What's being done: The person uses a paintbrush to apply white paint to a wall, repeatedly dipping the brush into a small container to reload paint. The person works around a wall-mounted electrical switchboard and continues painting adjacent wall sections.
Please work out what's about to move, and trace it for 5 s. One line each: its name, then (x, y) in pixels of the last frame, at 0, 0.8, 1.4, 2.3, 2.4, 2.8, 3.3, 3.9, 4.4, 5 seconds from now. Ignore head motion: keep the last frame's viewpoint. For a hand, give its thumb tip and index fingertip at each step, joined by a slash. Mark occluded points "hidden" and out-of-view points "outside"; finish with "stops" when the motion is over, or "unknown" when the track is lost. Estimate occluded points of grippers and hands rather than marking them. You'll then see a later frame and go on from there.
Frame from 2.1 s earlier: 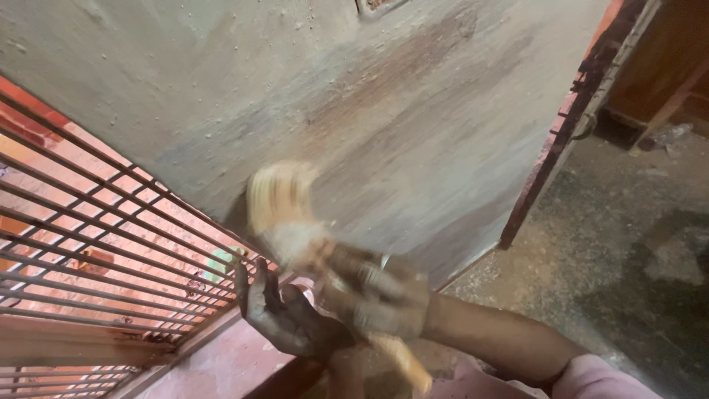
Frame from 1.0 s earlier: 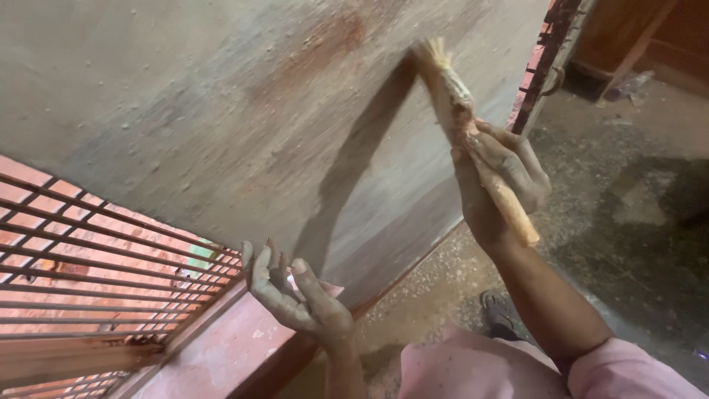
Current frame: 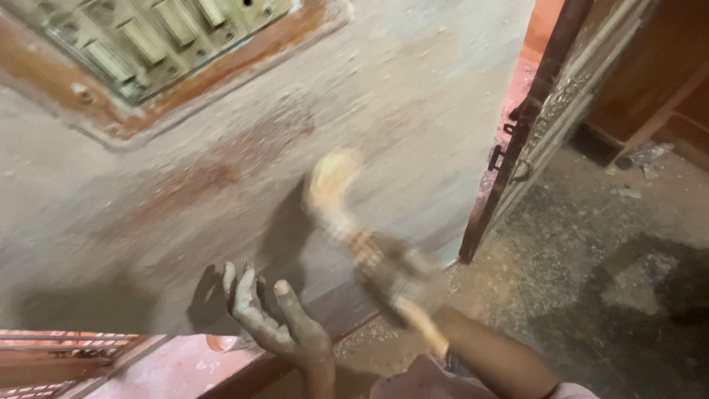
wooden-handled paintbrush: (361, 246) (289, 271) (369, 196) (477, 171) (503, 151) (570, 113) (595, 98) (519, 204) (430, 231) (403, 253)
left hand: (279, 285)/(250, 273) (259, 274)/(235, 258) (270, 277)/(245, 253) (418, 190)/(391, 172) (425, 193)/(402, 176) (456, 188)/(428, 170) (455, 190)/(430, 167) (407, 209)/(387, 187) (339, 249)/(316, 233) (355, 260)/(334, 241)
right hand: (386, 245)/(392, 243) (303, 285)/(303, 278) (350, 215)/(353, 221) (510, 149)/(500, 136) (528, 151)/(514, 142) (560, 132)/(567, 127) (586, 111)/(596, 105) (514, 212)/(520, 208) (436, 237)/(443, 240) (401, 265)/(406, 260)

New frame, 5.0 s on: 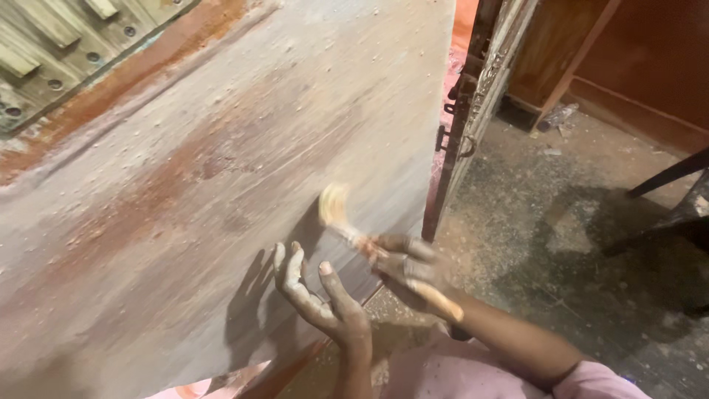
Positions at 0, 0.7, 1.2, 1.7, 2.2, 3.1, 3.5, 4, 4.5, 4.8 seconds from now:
wooden-handled paintbrush: (371, 248) (423, 203) (494, 147) (481, 160) (354, 274) (392, 243) (369, 263) (475, 180) (440, 211) (390, 253)
left hand: (322, 266)/(296, 250) (366, 222)/(335, 212) (381, 227)/(355, 218) (367, 241)/(340, 235) (296, 291)/(268, 286) (271, 324)/(249, 312) (309, 296)/(288, 286) (346, 260)/(326, 249) (348, 267)/(327, 260) (315, 299)/(293, 294)
right hand: (371, 261)/(375, 254) (423, 207)/(425, 202) (483, 159)/(490, 154) (476, 173)/(485, 168) (371, 280)/(365, 273) (387, 248)/(385, 245) (362, 277)/(361, 265) (460, 187)/(465, 184) (443, 220)/(446, 218) (394, 262)/(401, 266)

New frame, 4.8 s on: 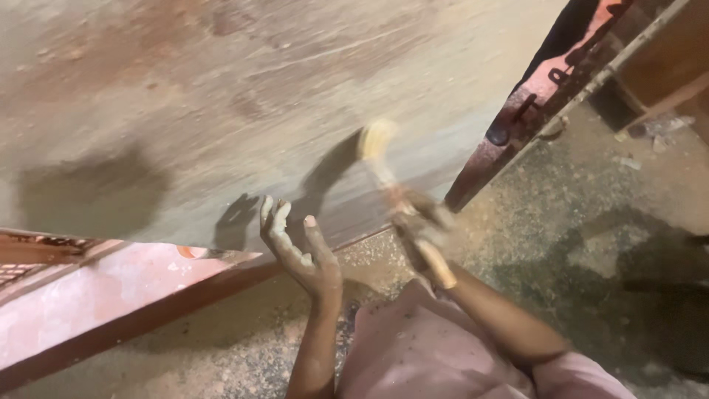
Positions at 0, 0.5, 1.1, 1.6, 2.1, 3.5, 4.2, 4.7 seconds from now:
wooden-handled paintbrush: (400, 203) (356, 230) (279, 250) (141, 313) (182, 284) (293, 274) (291, 261) (294, 256)
left hand: (307, 219)/(287, 205) (206, 257)/(186, 241) (145, 297)/(124, 284) (87, 305)/(69, 288) (85, 290)/(74, 270) (157, 298)/(140, 282) (154, 287)/(134, 273) (152, 285)/(138, 269)
right hand: (400, 213)/(406, 220) (345, 233)/(343, 241) (269, 274)/(271, 271) (147, 323)/(135, 322) (199, 315)/(182, 314) (270, 281)/(270, 283) (275, 271)/(283, 273) (289, 267)/(296, 257)

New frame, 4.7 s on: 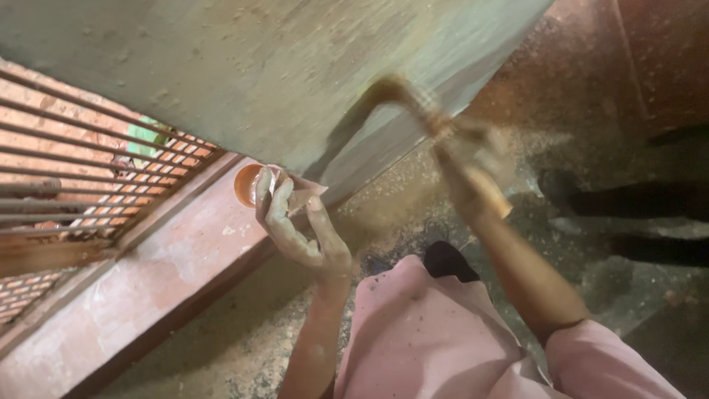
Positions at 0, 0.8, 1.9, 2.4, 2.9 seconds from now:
wooden-handled paintbrush: (444, 133) (479, 120) (337, 220) (381, 193) (472, 140)
left hand: (310, 199)/(289, 182) (349, 190)/(329, 178) (326, 224)/(301, 212) (302, 231)/(281, 217) (340, 216)/(322, 204)
right hand: (437, 150)/(451, 131) (467, 137)/(477, 123) (354, 234)/(353, 212) (382, 217)/(385, 208) (453, 161)/(461, 158)

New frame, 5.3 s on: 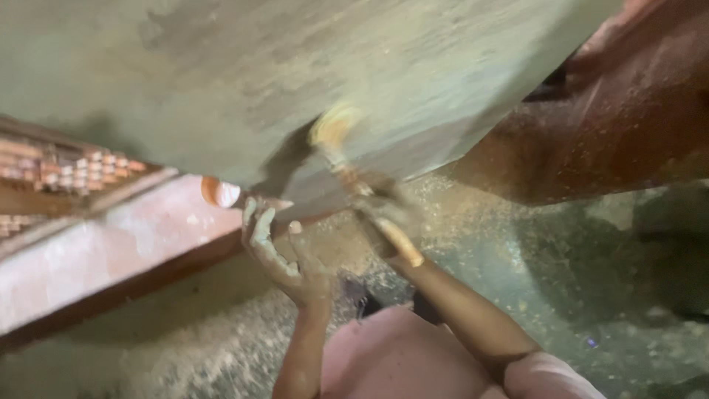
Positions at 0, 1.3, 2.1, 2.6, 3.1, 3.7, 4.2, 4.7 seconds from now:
wooden-handled paintbrush: (357, 185) (179, 187) (162, 187) (178, 187) (200, 189) (210, 218) (212, 209) (261, 236)
left hand: (293, 224)/(272, 210) (177, 230)/(169, 226) (179, 228)/(172, 222) (181, 226)/(170, 220) (194, 227)/(185, 221) (185, 235)/(179, 230) (186, 253)/(183, 245) (210, 324)/(204, 315)
right hand: (361, 204)/(368, 192) (182, 191)/(176, 184) (164, 194)/(158, 188) (175, 195)/(176, 186) (200, 197)/(199, 187) (219, 235)/(206, 230) (214, 220)/(212, 209) (260, 233)/(266, 226)

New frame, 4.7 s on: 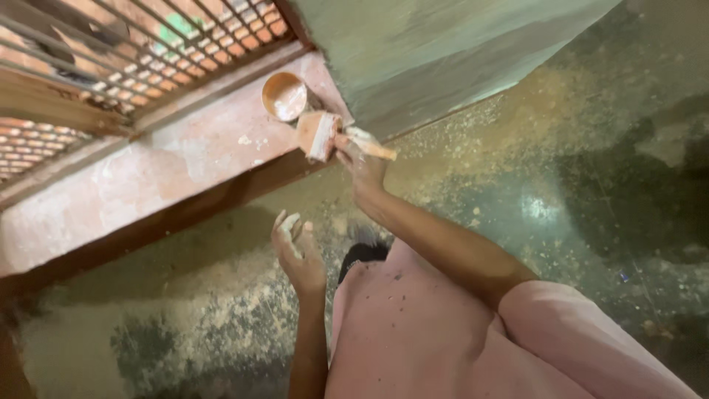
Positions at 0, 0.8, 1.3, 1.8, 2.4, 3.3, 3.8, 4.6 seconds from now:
wooden-handled paintbrush: (341, 141) (556, 101) outside hidden hidden hidden hidden hidden
left hand: (305, 224)/(296, 216) (398, 202)/(391, 182) outside unknown
right hand: (342, 137)/(345, 131) (583, 123)/(584, 106) outside unknown

